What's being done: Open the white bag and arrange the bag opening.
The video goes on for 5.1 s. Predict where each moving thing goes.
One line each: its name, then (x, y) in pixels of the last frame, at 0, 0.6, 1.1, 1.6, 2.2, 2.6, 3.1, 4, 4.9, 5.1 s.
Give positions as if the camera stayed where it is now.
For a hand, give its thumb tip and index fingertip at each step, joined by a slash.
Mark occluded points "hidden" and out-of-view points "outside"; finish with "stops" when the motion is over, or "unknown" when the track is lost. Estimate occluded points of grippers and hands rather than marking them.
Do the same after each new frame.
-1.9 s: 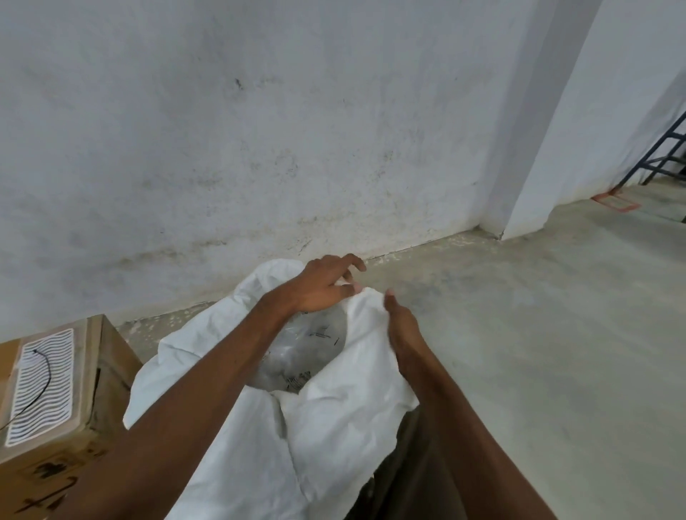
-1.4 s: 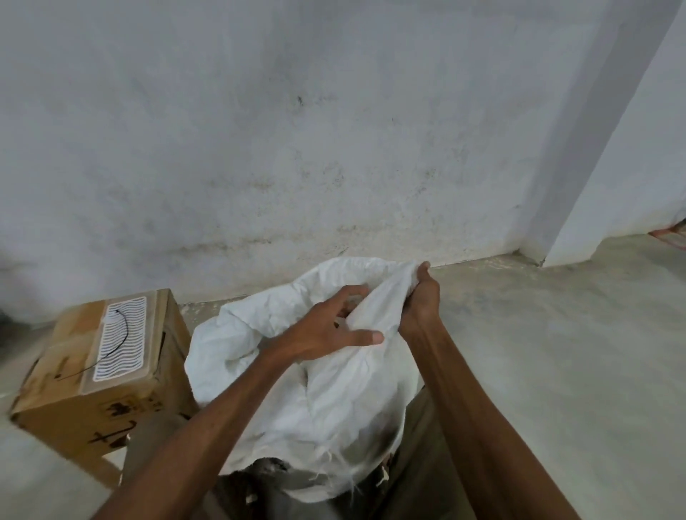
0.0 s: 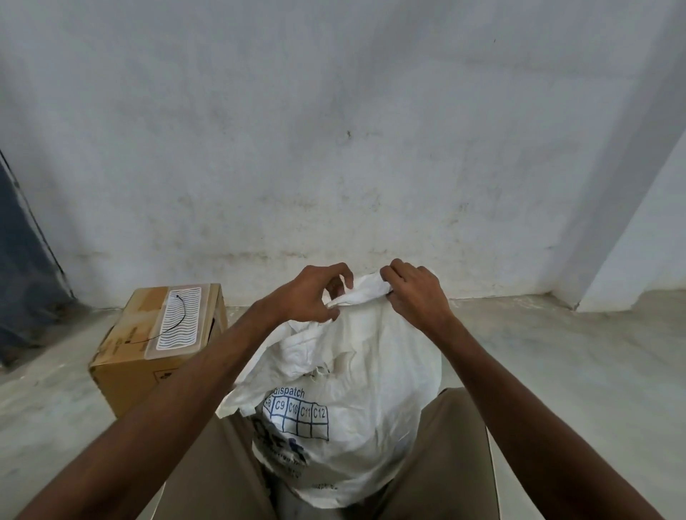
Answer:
left hand: (333, 314)/(347, 291) (327, 309)/(338, 318) (337, 340)/(336, 323) (338, 364)/(343, 326) (294, 302)/(300, 296) (312, 314)/(311, 314) (296, 306)/(308, 290) (315, 345)/(303, 323) (315, 355)/(325, 337) (313, 356)/(325, 346)
right hand: (405, 288)/(393, 280) (378, 315)/(374, 296) (405, 320)/(396, 309) (381, 321)/(387, 319) (362, 330)/(350, 305) (351, 309)/(355, 304) (372, 300)/(352, 291) (351, 326)/(339, 333) (352, 362)/(347, 340) (353, 374)/(354, 337)

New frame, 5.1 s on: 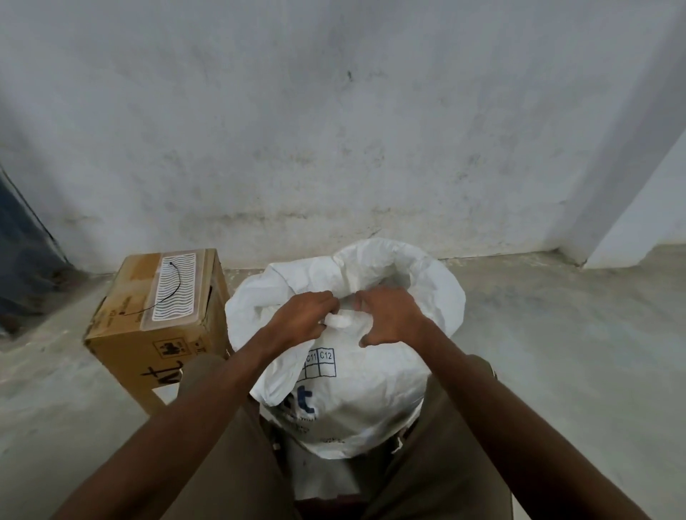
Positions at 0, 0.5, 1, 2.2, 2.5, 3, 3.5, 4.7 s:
white woven sack with blue print: (345, 352) (345, 341) (343, 348) (345, 351) (346, 341) (332, 334) (334, 333) (333, 327)
left hand: (317, 326)/(328, 316) (308, 333)/(328, 324) (310, 329)/(326, 320) (246, 337)/(248, 340) (222, 317)/(232, 305) (197, 276)/(212, 267) (227, 287)/(243, 297) unknown
right hand: (359, 344)/(360, 306) (383, 327)/(395, 315) (354, 340)/(348, 321) (311, 318)/(315, 305) (279, 324)/(290, 292) (252, 332)/(255, 294) (278, 313)/(263, 300) (259, 346)/(270, 328)

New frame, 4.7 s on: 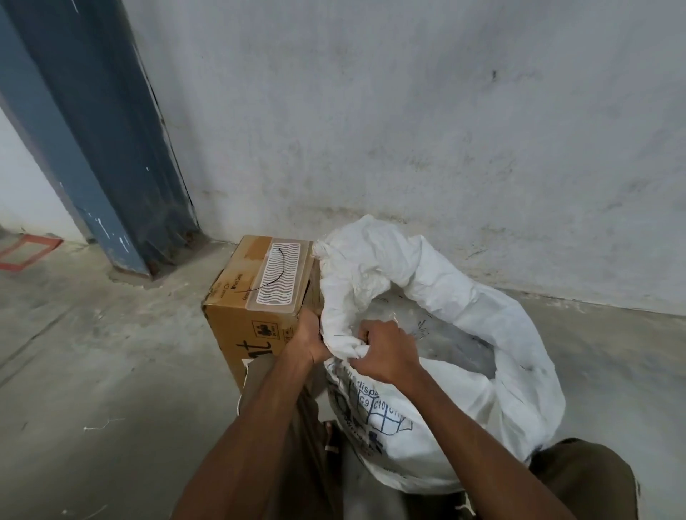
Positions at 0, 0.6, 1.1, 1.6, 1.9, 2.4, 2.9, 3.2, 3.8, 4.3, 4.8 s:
white woven sack with blue print: (434, 365) (436, 366) (438, 367) (434, 366) (428, 360) (420, 365) (425, 369) (426, 376) (427, 370) (432, 379) (429, 376)
right hand: (351, 361)/(365, 345) (358, 375)/(365, 341) (368, 405)/(365, 372) (365, 353)/(370, 354) (376, 316)/(356, 279) (378, 299)/(365, 280) (380, 295)/(372, 284) (382, 305)/(376, 287) (390, 315)/(377, 276) (408, 309)/(400, 293) (413, 304)/(416, 287)

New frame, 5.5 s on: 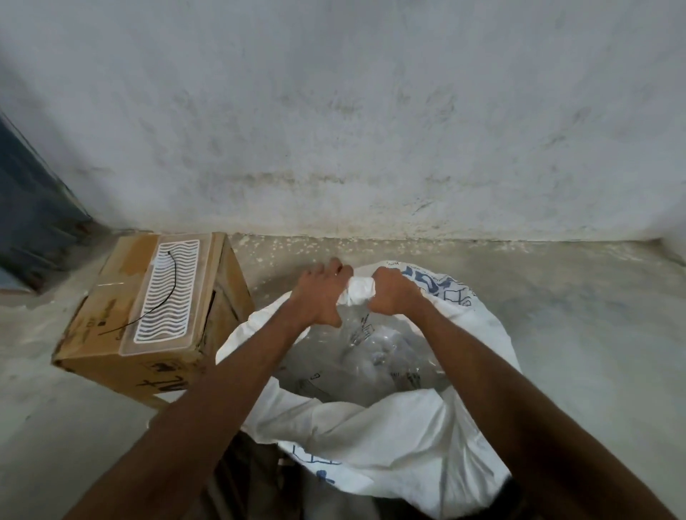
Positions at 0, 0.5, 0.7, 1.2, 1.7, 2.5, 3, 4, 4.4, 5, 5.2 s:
white woven sack with blue print: (375, 388) (380, 389) (370, 393) (375, 388) (377, 388) (377, 386) (372, 387) (366, 392) (373, 395) (379, 415) (371, 420)
left hand: (339, 326)/(342, 276) (343, 314)/(342, 284) (362, 314)/(373, 275) (375, 317)/(374, 281) (408, 314)/(409, 295) (431, 320)/(452, 294) (448, 315)/(458, 309) (471, 341)/(478, 338) (498, 349)/(518, 343) (489, 494)/(510, 391) (433, 461)/(454, 382)
right hand: (370, 307)/(376, 287) (393, 320)/(402, 299) (402, 317)/(401, 305) (422, 331)/(431, 311) (442, 333)/(457, 302) (460, 347)/(464, 339) (456, 369)/(474, 359) (495, 369)/(491, 379) (519, 382)/(502, 384) (533, 369)/(519, 352) (515, 376)/(501, 359)

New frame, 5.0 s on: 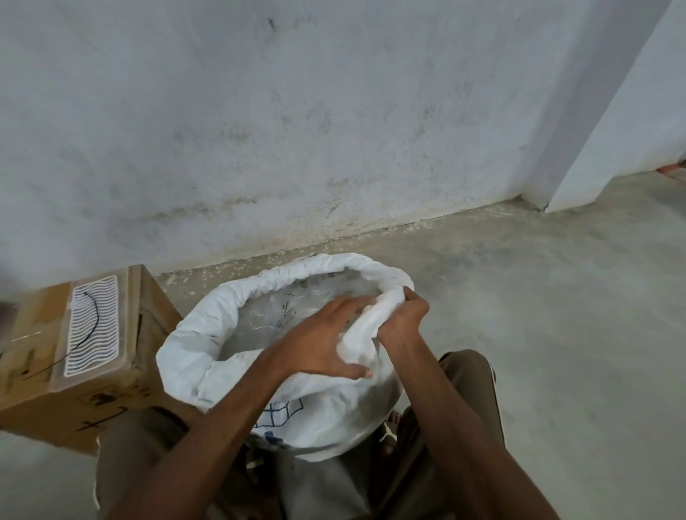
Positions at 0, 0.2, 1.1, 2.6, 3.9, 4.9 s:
white woven sack with blue print: (295, 356) (291, 364) (294, 394) (299, 376) (299, 366) (304, 361)
left hand: (371, 373)/(374, 303) (341, 375)/(343, 314) (329, 366)/(324, 328) (336, 392)/(340, 342) (293, 397)/(297, 383) (277, 415)/(287, 411)
right hand: (399, 291)/(393, 286) (388, 300)/(377, 292) (376, 326)/(363, 315) (376, 367)/(364, 352) (334, 415)/(332, 366) (310, 422)/(307, 394)

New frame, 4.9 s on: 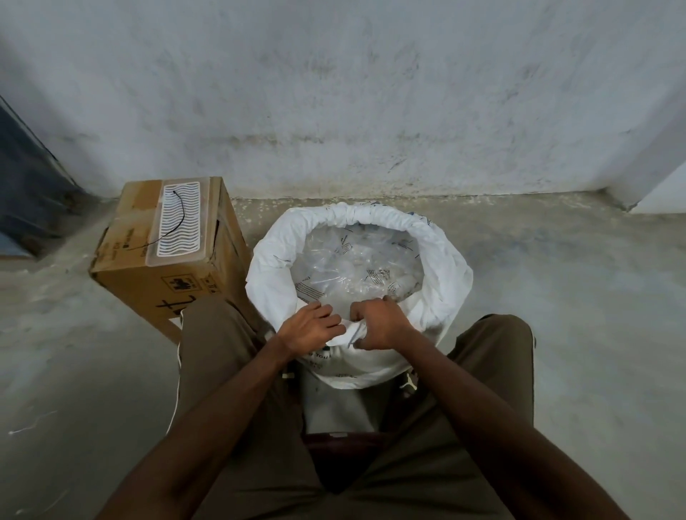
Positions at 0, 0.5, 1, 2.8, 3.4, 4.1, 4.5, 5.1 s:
left hand: (324, 332)/(335, 330) (284, 299)/(274, 309) (274, 297)/(285, 296) (267, 313)/(283, 309) (310, 335)/(316, 338) (319, 335)/(291, 344) (390, 364)/(386, 326) (387, 360)/(397, 360)
right hand: (355, 344)/(356, 321) (363, 349)/(353, 336) (314, 344)/(326, 323) (319, 360)/(329, 330) (333, 351)/(332, 344) (383, 330)/(389, 329) (410, 342)/(398, 333) (429, 316)/(430, 325)

